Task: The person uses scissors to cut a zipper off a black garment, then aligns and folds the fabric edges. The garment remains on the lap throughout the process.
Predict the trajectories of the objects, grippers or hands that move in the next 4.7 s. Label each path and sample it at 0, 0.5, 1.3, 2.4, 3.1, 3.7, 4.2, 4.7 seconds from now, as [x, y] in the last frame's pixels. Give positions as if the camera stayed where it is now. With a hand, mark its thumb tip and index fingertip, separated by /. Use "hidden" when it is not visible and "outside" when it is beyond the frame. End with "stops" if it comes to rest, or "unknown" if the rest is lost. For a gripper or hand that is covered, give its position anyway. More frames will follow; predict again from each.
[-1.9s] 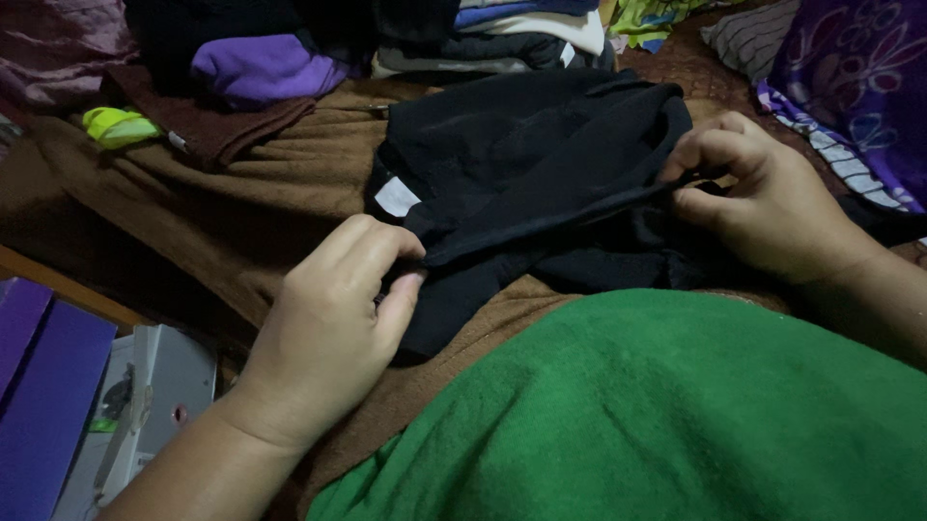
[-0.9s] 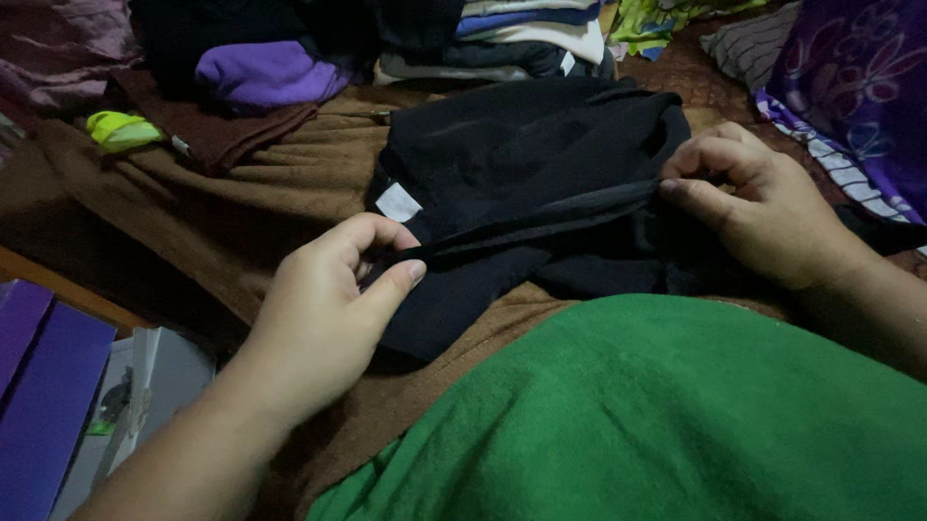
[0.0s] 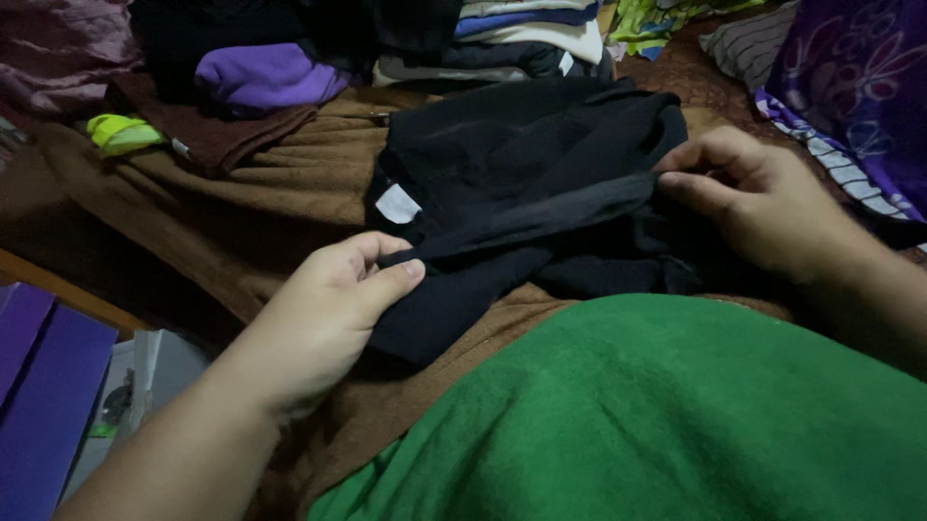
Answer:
black zipper: [524, 220] [532, 185] [524, 107] [529, 101] [529, 115] [526, 124] [533, 129] [483, 135]
black garment: [536, 195] [544, 207] [573, 185] [578, 182] [578, 189] [575, 189] [561, 195] [495, 203]
left hand: [420, 267]/[433, 272] [408, 230]/[414, 229] [389, 98]/[396, 100] [397, 95]/[402, 104] [395, 116]/[403, 120] [391, 131]/[401, 137] [392, 128]/[401, 131] [412, 156]/[400, 138]
right hand: [681, 183]/[672, 178] [776, 242]/[782, 196] [846, 228]/[847, 139] [819, 257]/[797, 185] [820, 204]/[788, 209] [816, 230]/[791, 192] [789, 163]/[767, 186] [533, 191]/[528, 80]

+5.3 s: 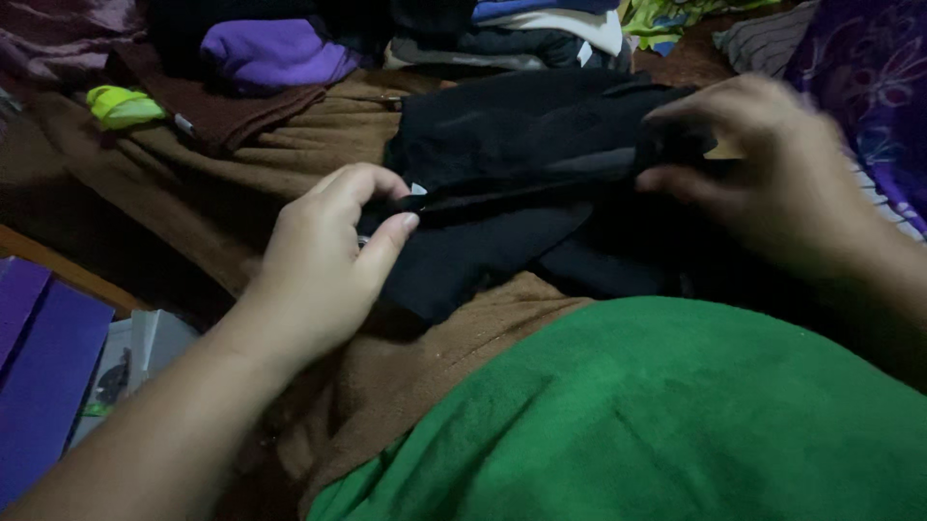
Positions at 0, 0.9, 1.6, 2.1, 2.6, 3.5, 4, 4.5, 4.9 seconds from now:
black zipper: [529, 179] [554, 181] [564, 190] [532, 150] [503, 116] [413, 145] [414, 168] [386, 233] [393, 226]
black garment: [550, 203] [565, 207] [557, 206] [558, 193] [502, 156] [456, 234] [489, 254] stops
left hand: [414, 224]/[402, 195] [421, 238]/[412, 214] [414, 233]/[407, 216] [395, 184]/[381, 167] [347, 121]/[328, 102] [338, 154]/[325, 136] [363, 258]/[342, 266] [377, 287]/[394, 266] [367, 286]/[398, 262]
right hand: [658, 185]/[667, 131] [755, 166]/[773, 147] [819, 335]/[758, 290] [861, 224]/[845, 141] [372, 316]/[355, 264] [367, 127]/[369, 135] [388, 148]/[384, 136] [402, 227]/[410, 235] [415, 213]/[420, 225]

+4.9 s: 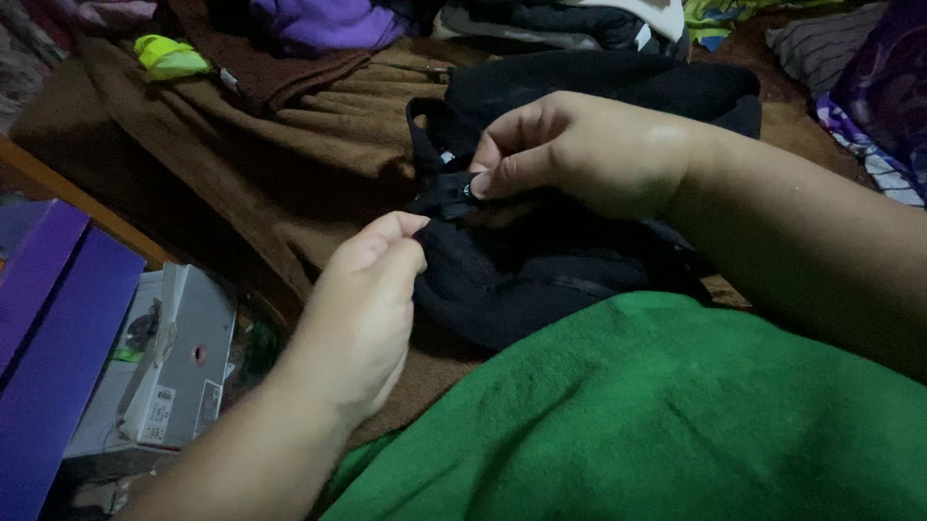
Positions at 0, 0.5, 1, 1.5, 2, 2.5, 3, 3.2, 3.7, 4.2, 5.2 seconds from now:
black zipper: [458, 195] [465, 198] [472, 224] [438, 221] [432, 217] [430, 218] [427, 212] [427, 206] [436, 201] [428, 214] [530, 216]
left hand: [424, 254]/[458, 234] [466, 231]/[467, 232] [465, 248]/[449, 243] [457, 256]/[460, 252] [442, 245]/[461, 243] [443, 247]/[461, 245] [446, 230]/[461, 243] [447, 231]/[461, 246] [440, 243]/[468, 235] [449, 226]/[465, 249] [426, 233]/[446, 252]
right hand: [481, 185]/[484, 199] [490, 188]/[480, 200] [495, 217]/[481, 224] [457, 219]/[451, 219] [447, 215]/[448, 215] [445, 215]/[452, 218] [443, 214]/[453, 219] [443, 207]/[447, 211] [449, 196]/[450, 208] [438, 217]/[446, 221] [664, 203]/[656, 205]

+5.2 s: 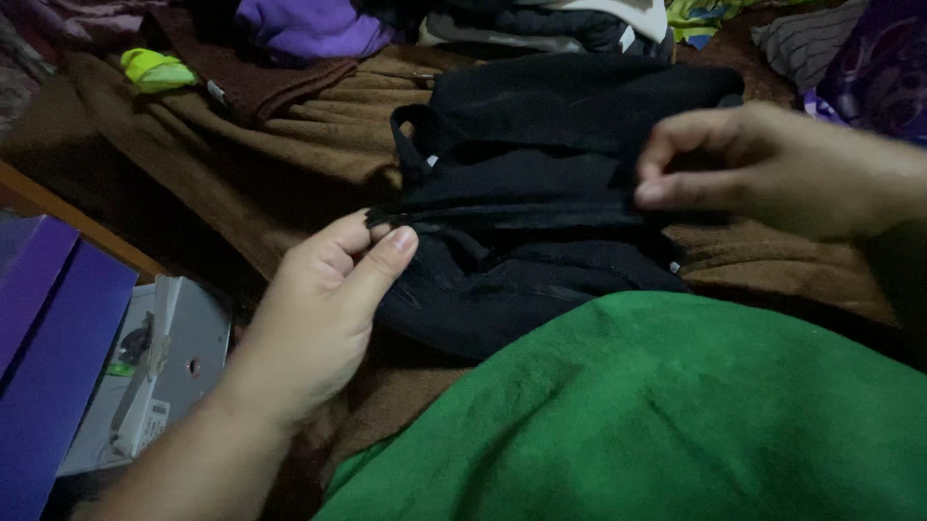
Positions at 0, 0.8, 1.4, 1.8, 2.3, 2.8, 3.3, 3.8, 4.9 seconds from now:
black zipper: [514, 216] [496, 182] [487, 189] [476, 149] [523, 181] [568, 193] [593, 226] [590, 223] [563, 193]
left hand: [409, 237]/[429, 255] [403, 228]/[435, 238] [389, 221]/[423, 223] [352, 189]/[365, 199] [419, 231]/[446, 236] [447, 245]/[440, 227] [475, 266]/[461, 290] [477, 256]/[457, 283] [467, 214]/[473, 230]
right hand: [649, 199]/[642, 200] [607, 148]/[606, 152] [614, 169]/[584, 158] [614, 125]/[599, 107] [648, 148]/[663, 159] [703, 149]/[703, 125] [732, 168]/[737, 156] [711, 174]/[730, 157] [641, 151]/[640, 104]

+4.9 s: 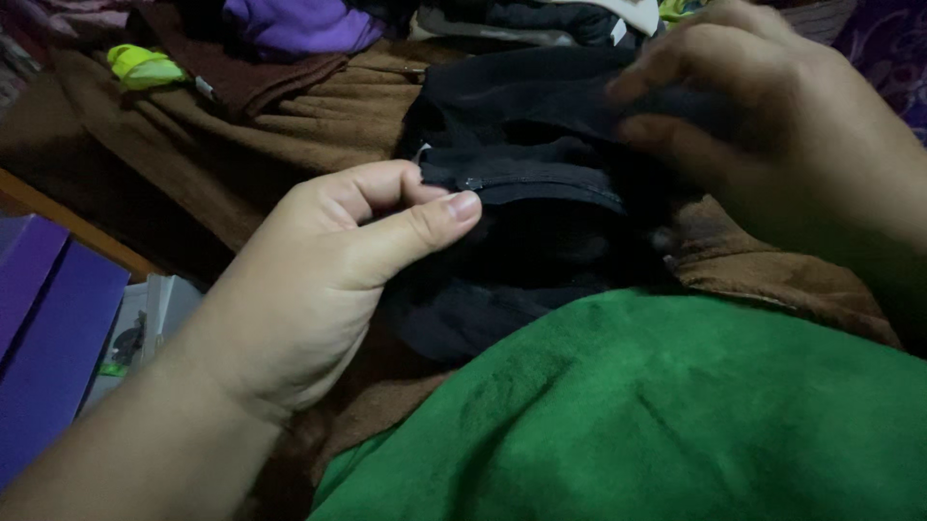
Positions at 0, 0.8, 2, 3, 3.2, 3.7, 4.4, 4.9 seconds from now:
black zipper: [558, 182] [553, 175] [557, 221] [503, 93] [500, 86] [499, 114] [491, 115] [503, 102]
left hand: [461, 206]/[467, 222] [478, 192]/[474, 196] [485, 126]/[443, 166] [312, 9]/[359, 89] [271, 4]/[322, 89] [213, 75]/[246, 112] [204, 83]/[240, 114] [213, 83]/[255, 124]
right hand: [637, 141]/[636, 93] [571, 137]/[548, 166] [530, 151]/[505, 175] [617, 158]/[587, 152] [663, 147]/[619, 146] [704, 146]/[684, 174] [716, 139]/[710, 168] [739, 124]/[730, 173]

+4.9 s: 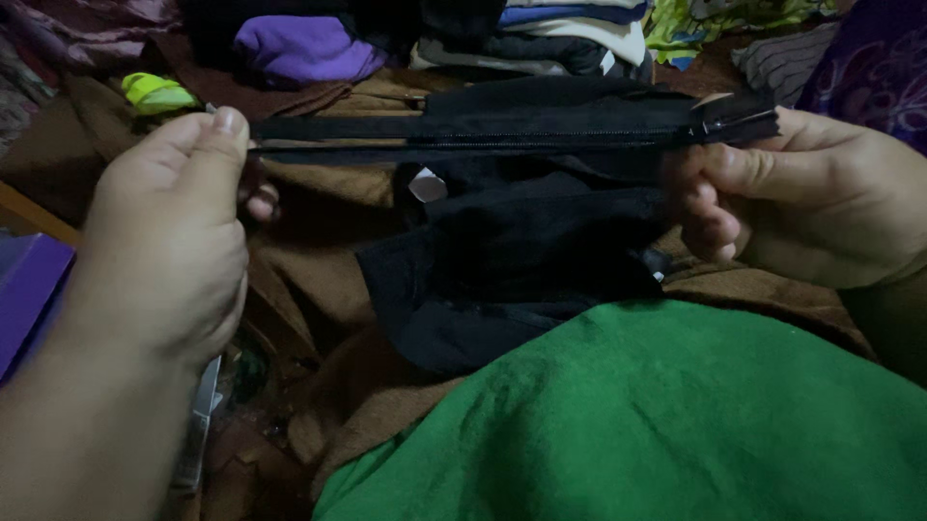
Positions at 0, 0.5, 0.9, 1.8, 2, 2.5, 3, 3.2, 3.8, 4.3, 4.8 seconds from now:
black zipper: [500, 136] [511, 170] [543, 52] [383, 113] [380, 120] [415, 101] [421, 96] [404, 101] [403, 127] [341, 71] [307, 93]
left hand: [229, 117]/[266, 154] [283, 163]/[308, 204] [487, 119]/[413, 91] outside outside/[286, 8] [194, 26]/[283, 29] outside/[278, 44] outside/[321, 36] [360, 31]/[393, 116] outside/[236, 16] [12, 61]/[42, 54]
right hand: [721, 156]/[714, 202] [705, 127]/[661, 152] [587, 72]/[555, 109] [419, 112]/[393, 150] [436, 131]/[426, 155] [465, 108]/[461, 146] [471, 115]/[467, 153] [474, 100]/[470, 88] [415, 97]/[450, 119] [467, 145]/[480, 169] [530, 134]/[528, 167]

